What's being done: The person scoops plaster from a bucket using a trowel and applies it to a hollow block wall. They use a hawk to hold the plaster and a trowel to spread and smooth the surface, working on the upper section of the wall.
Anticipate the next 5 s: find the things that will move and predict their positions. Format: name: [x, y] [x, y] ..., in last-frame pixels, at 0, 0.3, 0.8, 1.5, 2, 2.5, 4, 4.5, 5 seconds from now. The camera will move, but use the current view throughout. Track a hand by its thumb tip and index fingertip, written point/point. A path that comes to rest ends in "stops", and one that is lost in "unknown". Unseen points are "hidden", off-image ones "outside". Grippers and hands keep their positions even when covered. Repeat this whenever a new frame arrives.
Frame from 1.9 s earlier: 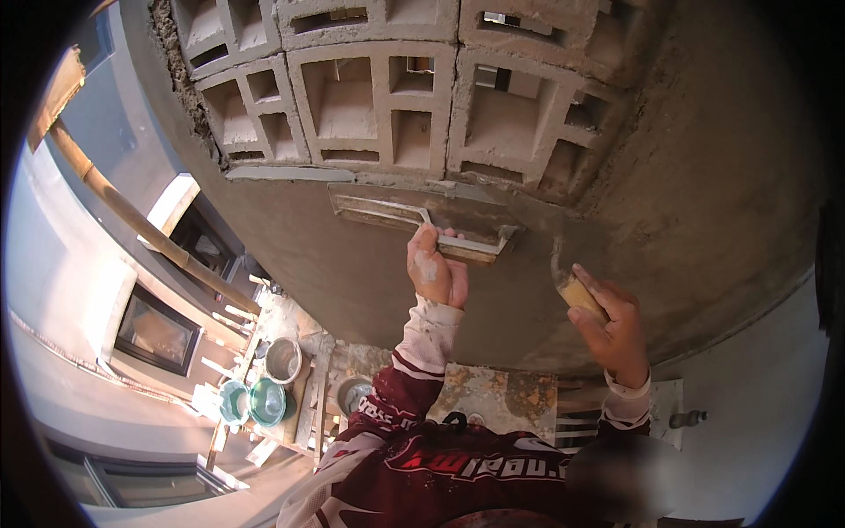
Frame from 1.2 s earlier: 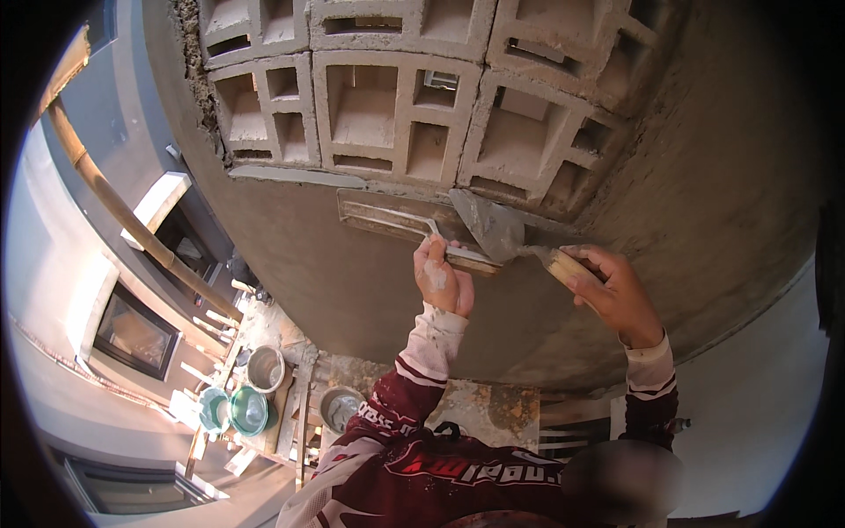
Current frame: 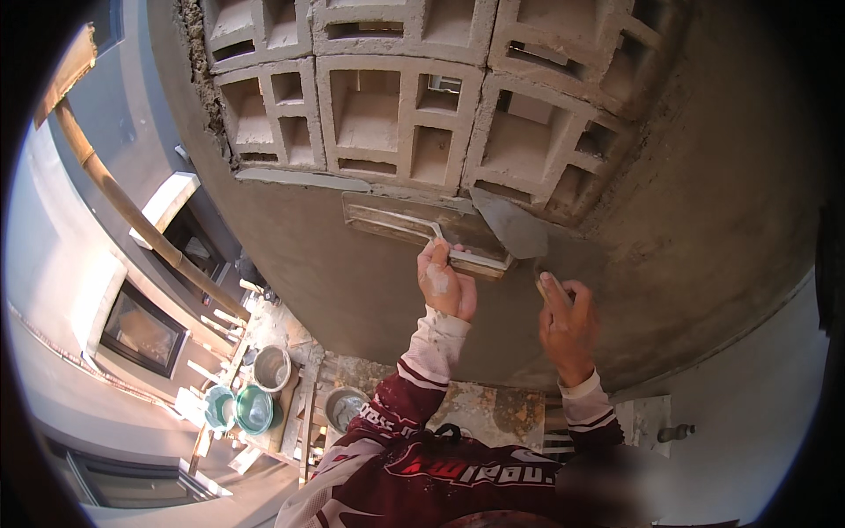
pointed trowel with wooden handle: [528, 248] [532, 247] [531, 251] [558, 256] [525, 246] [531, 249] [561, 260] [521, 241] [565, 259]
right hand: [551, 303]/[547, 278] [556, 298]/[551, 277] [553, 299]/[547, 282] [579, 320]/[579, 286] [561, 297]/[553, 271] [568, 304]/[557, 276] [587, 316]/[582, 288] [565, 299]/[551, 270] [602, 316]/[588, 286]

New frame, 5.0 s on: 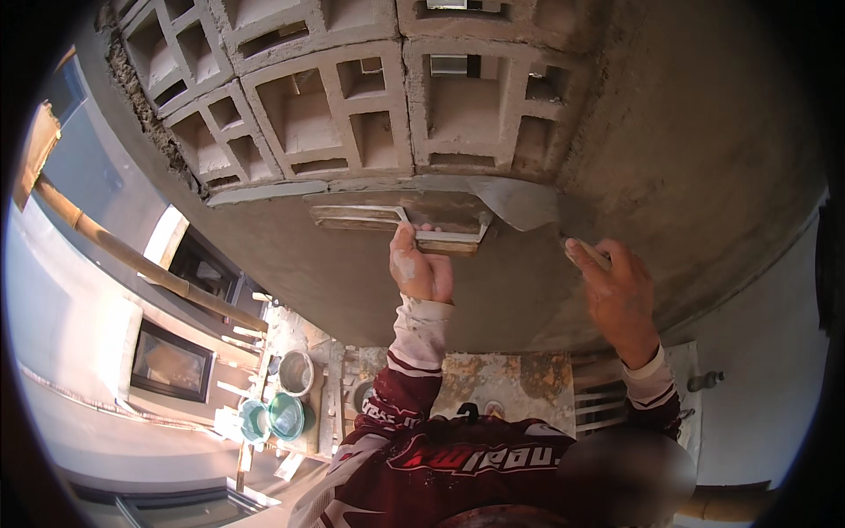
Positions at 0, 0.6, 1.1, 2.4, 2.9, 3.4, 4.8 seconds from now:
pointed trowel with wooden handle: [544, 219] [602, 232] [570, 245] [566, 288] [546, 316] [517, 338] [505, 333]
left hand: [404, 225]/[406, 223] [401, 224]/[403, 223] [396, 223]/[402, 221] [400, 223]/[406, 222] [398, 223]/[407, 222] [430, 239]/[413, 219] [436, 239]/[418, 222]
right hand: [597, 275]/[573, 245] [626, 292]/[623, 259] [601, 305]/[597, 272] [583, 333]/[586, 311] [566, 358]/[565, 338] [542, 370]/[535, 352] [530, 367]/[524, 348]

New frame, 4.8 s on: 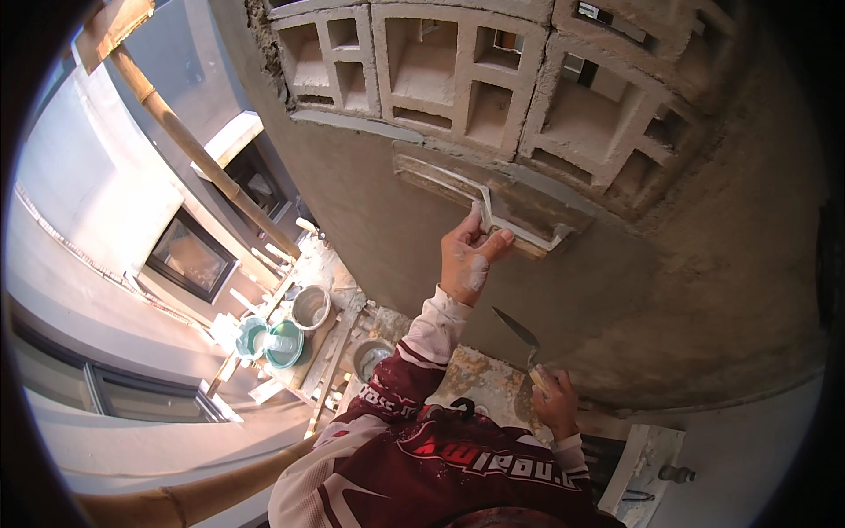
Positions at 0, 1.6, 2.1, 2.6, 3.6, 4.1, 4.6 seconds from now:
pointed trowel with wooden handle: [529, 347] [387, 375] [376, 373] [398, 364] [565, 230] [549, 211] [567, 236]
rectangular plastering float: [487, 198] hidden hidden [505, 205] [484, 191] stops
right hand: [538, 390]/[540, 369] [399, 381]/[400, 373] [382, 384]/[383, 384] [414, 363]/[409, 366] [582, 294]/[590, 263] [574, 282]/[572, 254] [591, 316]/[594, 285]

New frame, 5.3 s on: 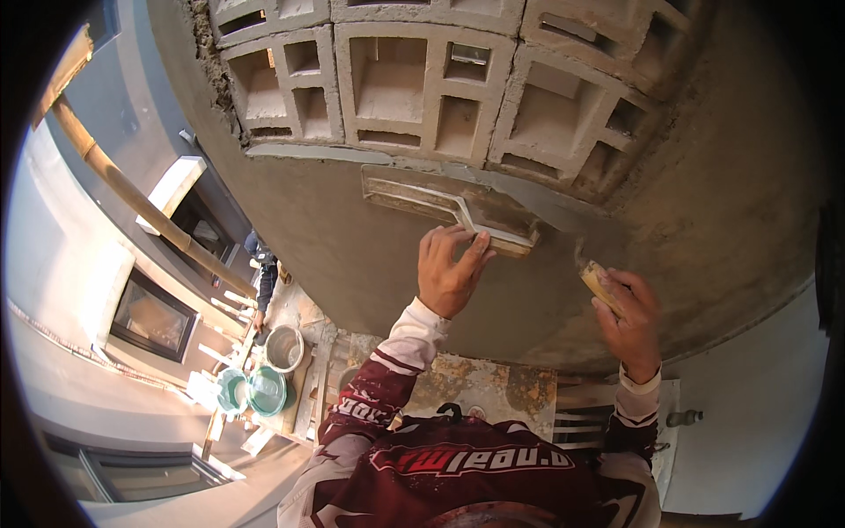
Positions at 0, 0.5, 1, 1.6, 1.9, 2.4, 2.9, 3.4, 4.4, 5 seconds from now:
pointed trowel with wooden handle: [573, 238] [520, 213] [554, 219] [549, 223] [553, 220] [534, 232] [522, 209] [567, 219] [555, 221] [589, 237]
right hand: [598, 304]/[602, 275] [550, 268]/[549, 238] [577, 278]/[581, 250] [576, 289]/[577, 265] [579, 280]/[584, 256] [567, 288]/[570, 261] [553, 263]/[553, 237] [589, 279]/[595, 253] [572, 282]/[581, 255] [577, 320]/[592, 291]

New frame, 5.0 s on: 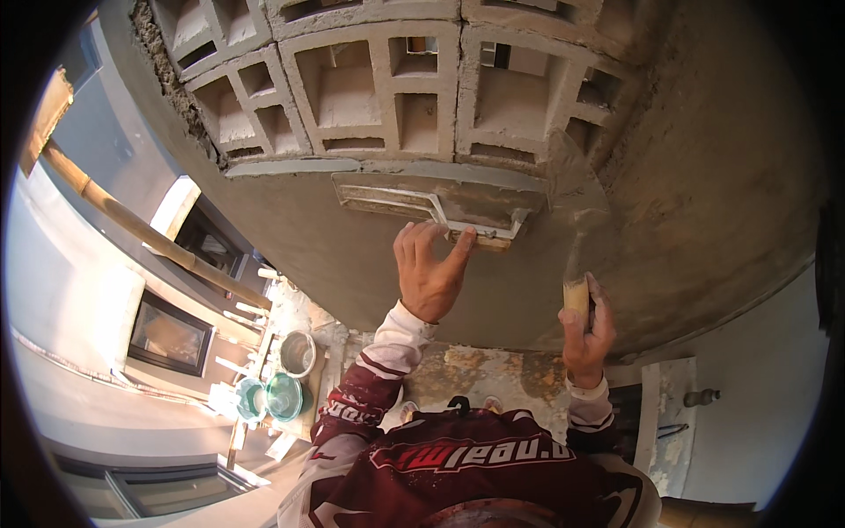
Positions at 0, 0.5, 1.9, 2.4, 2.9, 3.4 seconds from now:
pointed trowel with wooden handle: [578, 222] [586, 223] [515, 281] [514, 281] [468, 193] [429, 199]
left hand: [465, 249]/[473, 229] [452, 254]/[486, 231] [458, 250]/[476, 219] [456, 251]/[474, 218] [470, 244]/[416, 210] [473, 245]/[418, 220]
right hand: [571, 311]/[586, 279] [579, 310]/[591, 281] [571, 337]/[547, 323] [576, 333]/[548, 326] [516, 252]/[507, 216] [486, 251]/[469, 215]

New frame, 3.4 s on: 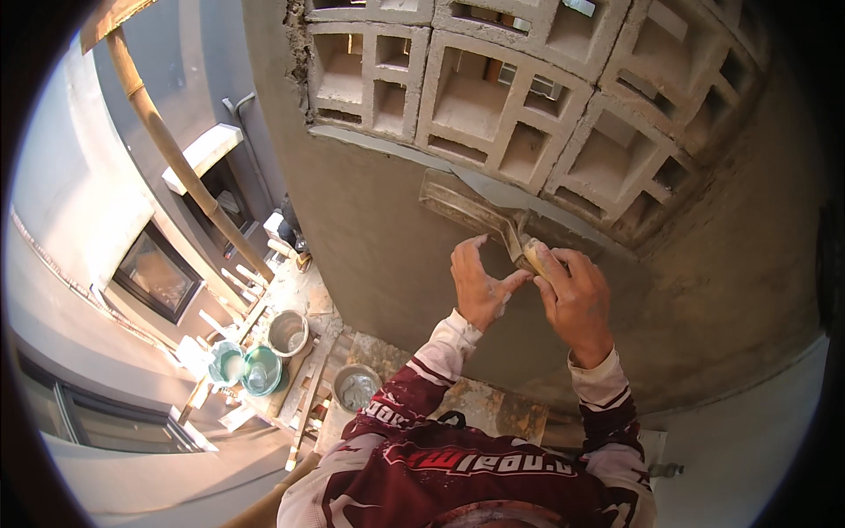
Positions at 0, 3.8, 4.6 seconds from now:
pointed trowel with wooden handle: [510, 222] [401, 378] [603, 286]
left hand: [525, 274]/[484, 238] [529, 269]/[525, 236] [530, 276]/[512, 250]
right hand: [543, 281]/[543, 246] [430, 393]/[423, 395] [628, 370]/[631, 342]

